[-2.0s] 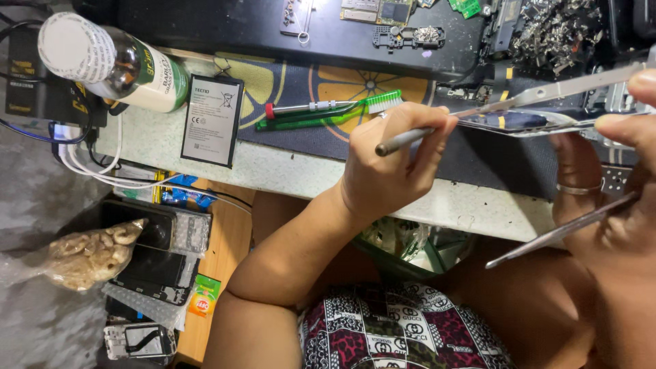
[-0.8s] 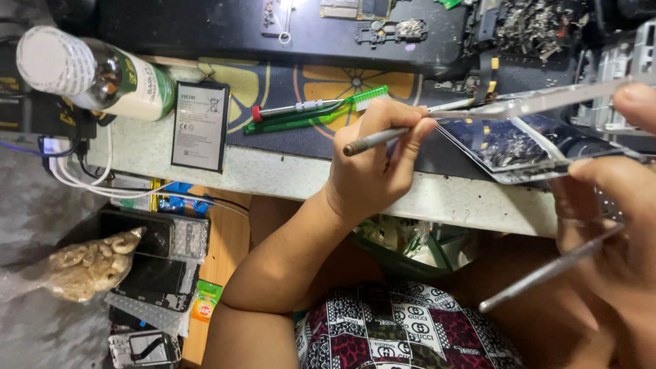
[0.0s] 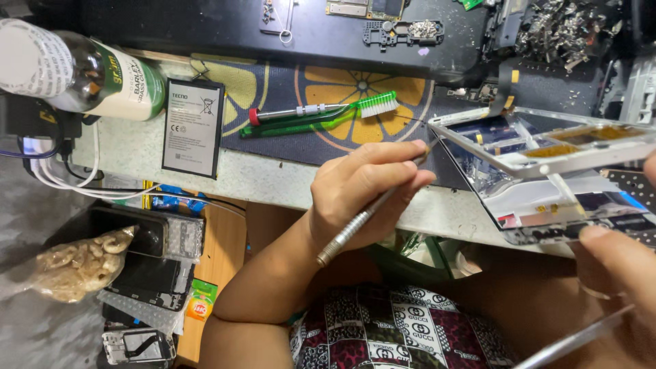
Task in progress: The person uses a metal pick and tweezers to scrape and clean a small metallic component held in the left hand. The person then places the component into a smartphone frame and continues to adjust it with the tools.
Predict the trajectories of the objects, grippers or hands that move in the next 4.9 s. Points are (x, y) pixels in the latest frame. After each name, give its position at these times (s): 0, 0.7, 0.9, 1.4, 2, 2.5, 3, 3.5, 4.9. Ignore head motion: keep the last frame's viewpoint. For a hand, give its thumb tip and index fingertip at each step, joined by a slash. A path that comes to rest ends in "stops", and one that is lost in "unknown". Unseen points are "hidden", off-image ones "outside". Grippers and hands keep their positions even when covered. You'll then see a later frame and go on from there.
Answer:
metal craft knife with ribbed handle: (364, 216) (380, 195) (378, 190) (378, 183) (360, 167) (367, 144) (399, 111) (366, 81) (331, 26)
metal tweezers: (576, 339) (595, 346) (594, 349) (606, 360) (582, 347) (569, 312) (615, 333) hidden (452, 252)
white smartphone frame: (548, 144) (546, 153) (546, 153) (538, 155) (537, 128) (537, 82) (607, 87) outside outside
mirror-backed phone display panel: (543, 192) (541, 204) (537, 208) (523, 211) (508, 192) (504, 163) (513, 171) (503, 159) (467, 110)
left hand: (431, 174)/(408, 165) (424, 157)/(413, 150) (426, 153)/(412, 147) (421, 150)/(409, 145) (411, 143)/(398, 141) (421, 125)/(416, 104) (454, 91)/(456, 76) (452, 49)/(434, 54) (399, 14)/(379, 33)
right hand: (564, 238)/(596, 211) (558, 253)/(581, 227) (555, 255)/(575, 229) (557, 268)/(564, 239) (555, 265)/(549, 231) (544, 224)/(568, 205) (549, 255)/(550, 254) (560, 308)/(534, 249) (465, 222)/(476, 198)

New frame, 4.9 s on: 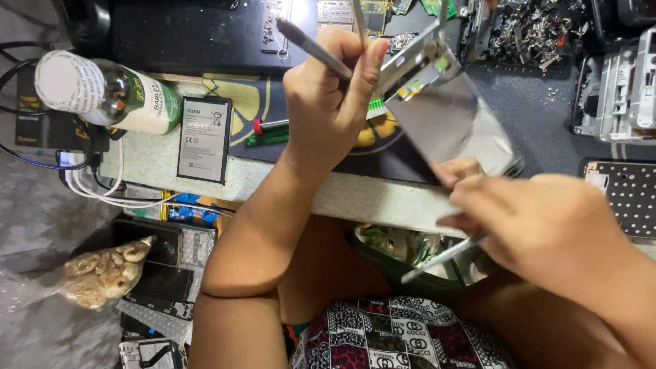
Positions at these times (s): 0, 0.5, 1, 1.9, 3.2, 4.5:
metal craft knife with ribbed handle: (323, 55) (326, 74) (357, 178) (320, 127) (335, 54) (453, 190)
metal tweezers: (446, 256) (420, 146) (448, 118) (511, 57) (570, 67) hidden
white smartphone frame: (402, 21) (411, 8) (508, 45) outside (400, 20) (470, 135)
mirror-backed phone display panel: (453, 123) (446, 130) (479, 153) (470, 141) (468, 193) outside
left hand: (379, 43)/(365, 59) (387, 56)/(377, 64) (425, 110)/(411, 90) (398, 88)/(386, 82) (423, 96)/(421, 107) (417, 168)/(420, 150)
right hand: (458, 227)/(466, 203) (438, 149)/(455, 75) (485, 71)/(488, 54) (469, 83)/(483, 66) (480, 131)/(473, 122) (599, 124)/(602, 111)

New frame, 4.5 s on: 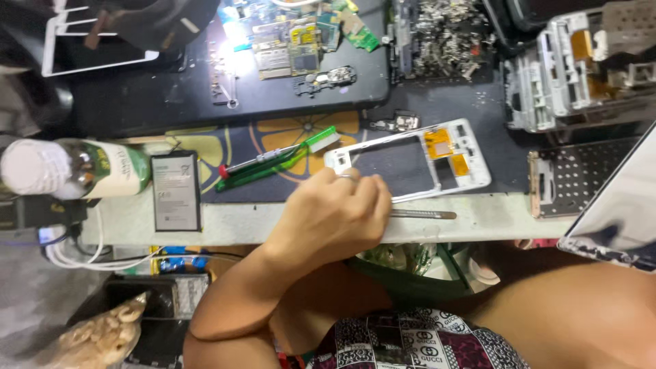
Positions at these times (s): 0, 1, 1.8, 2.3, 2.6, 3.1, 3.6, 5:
metal craft knife with ribbed handle: (410, 213) (353, 58) (313, 55) (383, 111) (401, 130) (401, 70) (327, 52) (314, 55)
metal tweezers: hidden (538, 45) (522, 46) (543, 71) (534, 84) (518, 80) (533, 60) (560, 87)
white smartphone frame: (412, 162) (366, 183) stops
mirror-backed phone display panel: (625, 210) (431, 175) (404, 166) (439, 173) (444, 173) (425, 170) (436, 167) (450, 154)
left hand: (374, 197)/(372, 180) (364, 108)/(374, 105) (354, 86)/(354, 96) (368, 114)/(374, 97) (369, 126)/(371, 112) (369, 100)/(351, 91) (337, 81)/(325, 72) (335, 78)/(319, 76)
right hand: (533, 130)/(534, 117) (450, 103)/(451, 85) (463, 109)/(459, 117) (459, 116)/(461, 113) (457, 116)/(460, 123) (452, 121)/(452, 127) (470, 118)/(476, 127) (504, 117)/(510, 114)

